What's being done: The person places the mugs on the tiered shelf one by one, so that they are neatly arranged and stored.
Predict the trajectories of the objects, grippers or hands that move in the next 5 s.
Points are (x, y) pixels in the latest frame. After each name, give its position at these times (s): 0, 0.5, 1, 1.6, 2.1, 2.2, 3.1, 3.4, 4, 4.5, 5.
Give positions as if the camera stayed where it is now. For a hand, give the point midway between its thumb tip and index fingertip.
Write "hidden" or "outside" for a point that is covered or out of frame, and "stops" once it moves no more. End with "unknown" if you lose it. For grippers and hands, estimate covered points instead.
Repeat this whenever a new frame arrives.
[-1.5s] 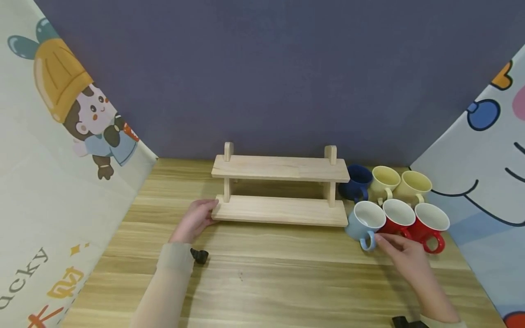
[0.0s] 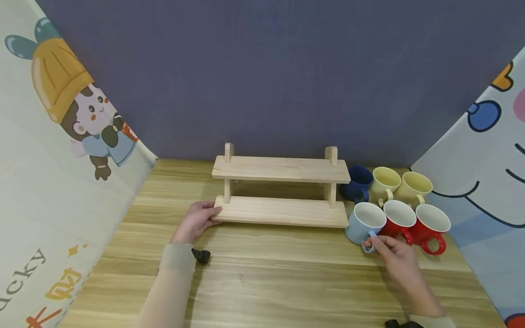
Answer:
light blue mug: (366, 223) (371, 211) (349, 186) (306, 161) (270, 154) (263, 153) (240, 151) stops
right hand: (375, 239) (378, 233) (356, 207) (307, 177) (268, 169) (261, 166) (234, 166) (234, 165) (246, 165) (287, 164) (334, 178)

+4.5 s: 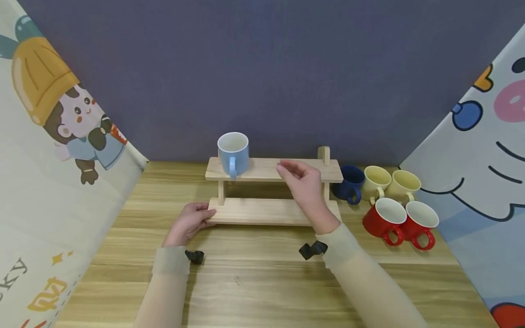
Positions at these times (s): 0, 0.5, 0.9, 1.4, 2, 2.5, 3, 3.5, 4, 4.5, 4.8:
right hand: (281, 164) (328, 178) (356, 189) (391, 208) (409, 224) (407, 232) (397, 234) (395, 236) (393, 236) (393, 228) (391, 221)

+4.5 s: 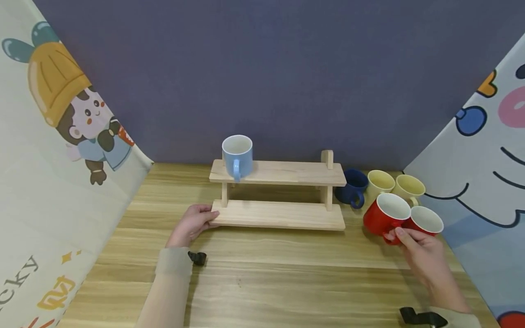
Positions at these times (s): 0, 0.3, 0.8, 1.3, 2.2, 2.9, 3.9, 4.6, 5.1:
red mug: (387, 215) (385, 209) (375, 195) (346, 179) (292, 158) (276, 156) stops
right hand: (397, 232) (394, 225) (383, 211) (353, 193) (293, 168) (273, 165) (270, 167) (304, 167) (350, 173)

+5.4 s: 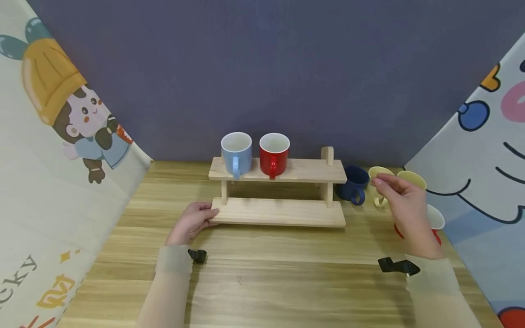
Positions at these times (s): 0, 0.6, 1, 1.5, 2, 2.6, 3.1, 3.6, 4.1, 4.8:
red mug: (433, 221) (433, 221) (433, 221) (433, 221) (420, 224) (421, 226) (415, 223) (406, 207) (386, 187) (341, 163)
right hand: (380, 179) (434, 202) (458, 220) (455, 235) (429, 240) (430, 241) (426, 237) (417, 221) (397, 199) (347, 174)

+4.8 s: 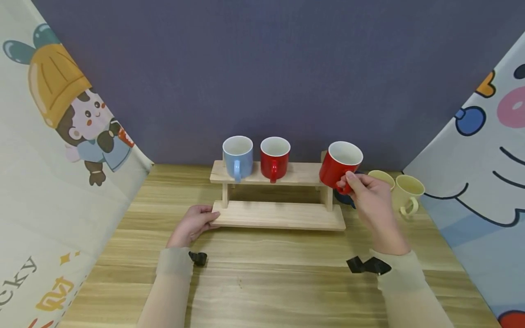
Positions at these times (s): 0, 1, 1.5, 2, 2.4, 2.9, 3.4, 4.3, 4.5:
red mug: (341, 166) (313, 161) stops
dark blue mug: (344, 198) (344, 198) (344, 198) (344, 198) (344, 198) (344, 198) (344, 198) (357, 190) (356, 189)
right hand: (347, 176) (315, 167) (314, 168) (315, 169) (330, 172) (363, 178) (373, 193) (363, 196) (361, 196)

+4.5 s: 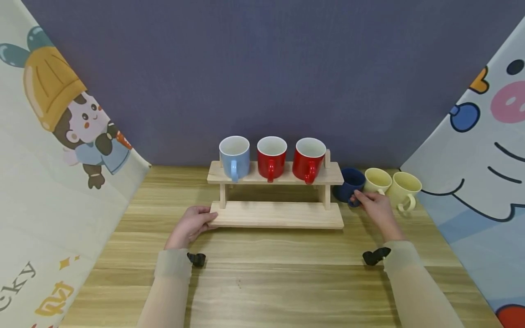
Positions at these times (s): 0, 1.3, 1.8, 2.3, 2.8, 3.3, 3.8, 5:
dark blue mug: (349, 186) (358, 177) (364, 172) (365, 175) (343, 190) (306, 202) (264, 208) (239, 204)
right hand: (359, 194) (365, 188) (372, 184) (372, 193) (350, 209) (310, 221) (266, 228) (234, 223)

